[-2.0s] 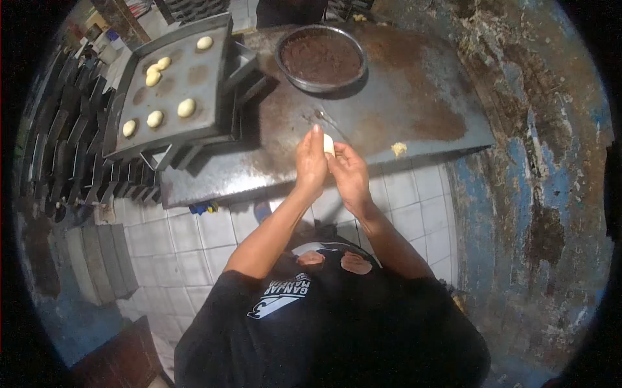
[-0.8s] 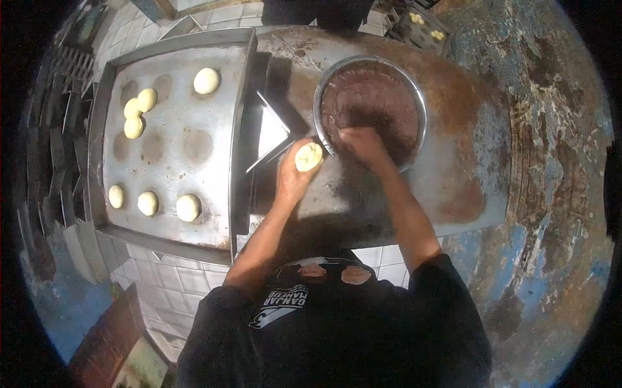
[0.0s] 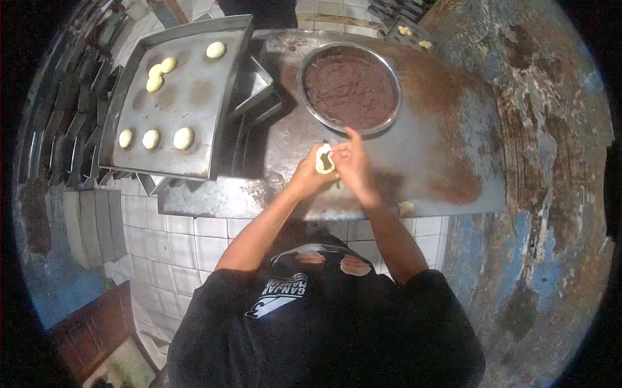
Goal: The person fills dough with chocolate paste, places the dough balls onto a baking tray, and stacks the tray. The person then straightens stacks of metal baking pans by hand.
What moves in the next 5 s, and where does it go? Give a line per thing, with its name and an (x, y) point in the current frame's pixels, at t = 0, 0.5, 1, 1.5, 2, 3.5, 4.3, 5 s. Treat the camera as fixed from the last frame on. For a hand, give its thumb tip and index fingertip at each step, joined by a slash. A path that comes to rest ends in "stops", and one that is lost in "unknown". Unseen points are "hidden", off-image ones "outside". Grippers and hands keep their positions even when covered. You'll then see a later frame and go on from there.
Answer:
pale dough ball: (325, 159) (324, 198) (255, 211) (180, 86) (194, 88) stops
pale dough ball: (154, 83) (154, 83) (154, 83) (154, 83) (154, 83) (296, 198) (296, 113) (329, 174)
metal spoon: (324, 137) (345, 188) hidden hidden hidden (330, 151) (323, 105) (315, 154)
left hand: (336, 171)/(328, 150) (342, 198)/(346, 189) (234, 205)/(261, 186) (112, 154)/(114, 132) (118, 154)/(112, 136) (313, 210)/(308, 186) (303, 105)/(293, 93) (340, 189)/(331, 166)
right hand: (334, 156)/(343, 132) (347, 212)/(354, 192) (263, 229)/(264, 210) (160, 99)/(174, 91) (167, 74)/(182, 65) (332, 166)/(332, 163) (322, 93)/(319, 101) (344, 178)/(349, 157)

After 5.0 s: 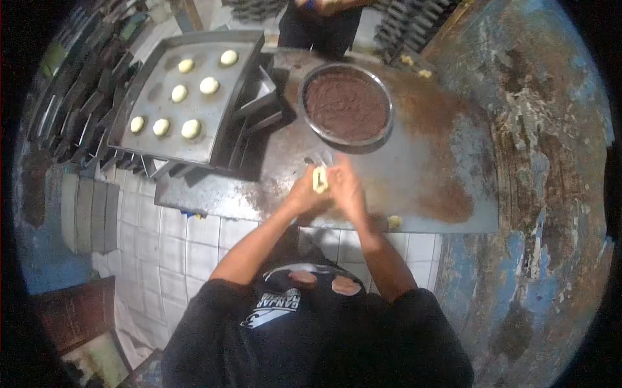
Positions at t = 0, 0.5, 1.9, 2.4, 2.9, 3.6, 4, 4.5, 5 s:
pale dough ball: (320, 179) (336, 217) (193, 160) (154, 91) stops
pale dough ball: (186, 66) (186, 66) (186, 66) (186, 66) (186, 66) (286, 180) (286, 228) (283, 166) (291, 131)
metal spoon: (311, 162) (311, 162) (311, 162) (311, 162) (311, 162) (311, 162) (311, 162) (315, 171) (318, 114)
left hand: (328, 190)/(321, 169) (360, 226)/(354, 206) (171, 155)/(183, 134) (106, 152)/(107, 143) (99, 159)/(99, 151) (255, 174)/(260, 189) (297, 229)/(300, 221) (294, 163)/(290, 141) (293, 117)/(286, 106)
right hand: (332, 177)/(337, 159) (362, 225)/(371, 214) (177, 158)/(175, 151) (146, 98)/(147, 86) (158, 59)/(167, 55) (268, 193)/(269, 186) (297, 227)/(295, 217) (313, 174)/(315, 175) (325, 112)/(323, 118)

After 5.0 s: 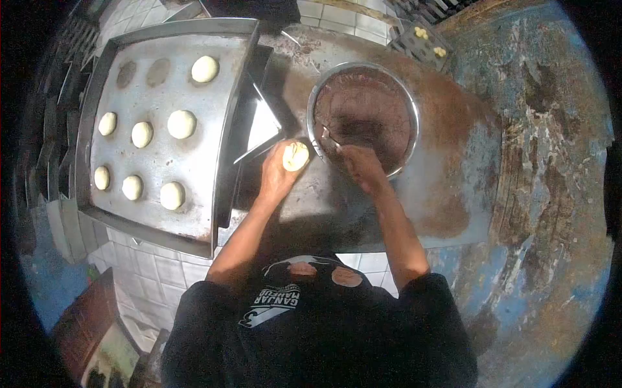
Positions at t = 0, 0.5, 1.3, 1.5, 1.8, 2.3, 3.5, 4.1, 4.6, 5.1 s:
pale dough ball: (295, 156) (294, 154) (358, 259) (355, 279) (332, 293) (269, 307) hidden (76, 167) stops
metal spoon: (331, 139) (331, 217) hidden hidden hidden hidden hidden hidden hidden hidden
square metal baking tray: (158, 134) (158, 134) (158, 134) (158, 134) (158, 134) (158, 134) (158, 134) (133, 155) (59, 294) hidden
left hand: (304, 160)/(294, 142) (299, 168)/(290, 157) (382, 293)/(377, 286) (383, 310)/(383, 295) (352, 310)/(353, 294) (304, 345)/(310, 319) (87, 245)/(84, 237) (83, 232)/(76, 208) unknown
right hand: (344, 150)/(340, 153) (340, 232)/(338, 221) (377, 290)/(391, 282) (381, 294)/(384, 283) (364, 330)/(365, 323) (320, 354)/(331, 343) (141, 77)/(149, 51) (198, 253)/(222, 214) outside/(193, 378) unknown

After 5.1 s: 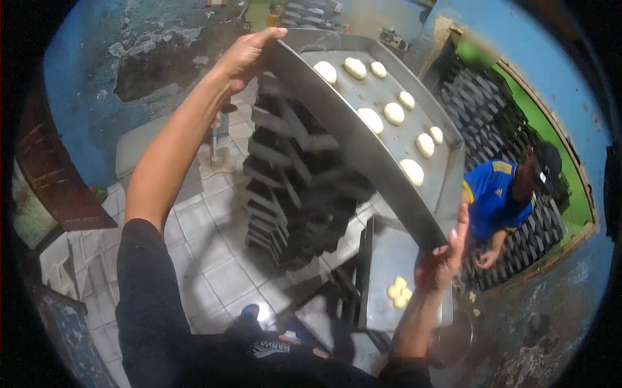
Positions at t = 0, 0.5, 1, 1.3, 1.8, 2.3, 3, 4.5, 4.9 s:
square metal baking tray: (384, 126) (348, 81) (342, 87) (342, 87) (342, 87) (342, 87) hidden hidden hidden
left hand: (282, 32)/(287, 39) (278, 40)/(260, 43) (204, 245)/(207, 248) (161, 288)/(164, 293) (158, 192)/(159, 194) (205, 116)/(208, 117) (234, 69)/(238, 72) (114, 131)/(116, 134) (200, 44)/(204, 46)
right hand: (457, 232)/(465, 205) (348, 92)/(379, 97) (297, 269)/(297, 256) (257, 332)/(256, 333) (227, 241)/(231, 244) (232, 176)/(235, 179) (257, 157)/(260, 161) (208, 155)/(210, 158) (208, 169)/(207, 173)

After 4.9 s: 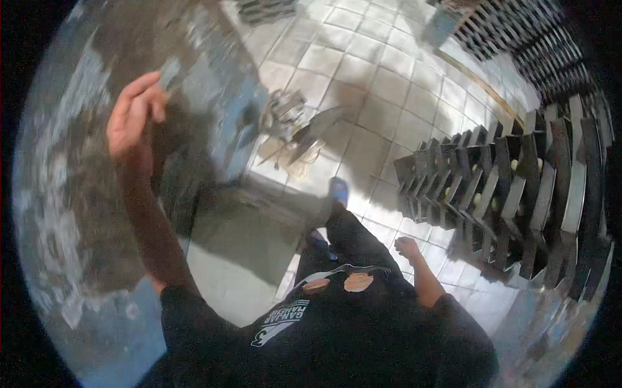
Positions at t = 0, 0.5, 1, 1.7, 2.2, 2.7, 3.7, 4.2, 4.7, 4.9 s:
standing fan with bare black blades: (296, 128) (296, 128) (272, 137) (254, 136) (249, 144) hidden hidden hidden hidden hidden
left hand: (139, 100)/(157, 80) (374, 55)/(370, 46) (298, 143)/(291, 146) (280, 159)/(272, 160) (283, 161)/(277, 161) (329, 68)/(326, 66) (495, 13)/(492, 5) unknown
right hand: (395, 241)/(395, 242) (429, 134)/(428, 135) (426, 133)/(424, 134) (411, 124)/(408, 128) (419, 137)/(417, 141) (430, 128)/(425, 128) (516, 56)/(513, 59) (563, 42)/(563, 44) unknown

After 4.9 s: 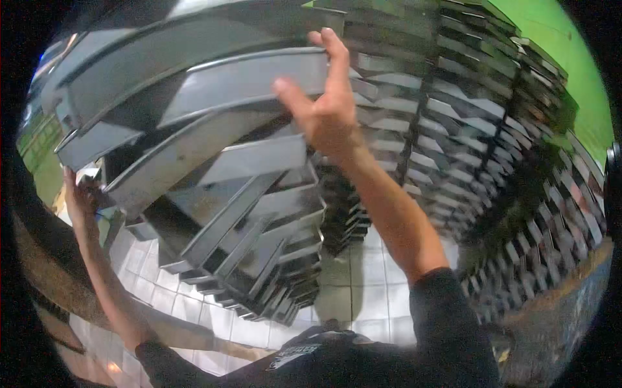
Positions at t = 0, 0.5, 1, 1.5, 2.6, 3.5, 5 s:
tall stack of metal baking pans: (219, 165) (219, 165) (304, 224) (233, 195) (226, 204) (239, 234) (315, 200)
left hand: (68, 170)/(84, 167) (130, 265)/(97, 255) (327, 255)/(309, 270) (322, 260)/(310, 277) (295, 296)/(287, 307) (386, 356)/(383, 356) (345, 319)/(333, 320)
right hand: (279, 85)/(327, 31) (348, 100)/(347, 81) (337, 123)/(322, 102) (311, 154)/(298, 140) (328, 197)/(317, 182) (296, 219)/(283, 201) (381, 279)/(374, 265)

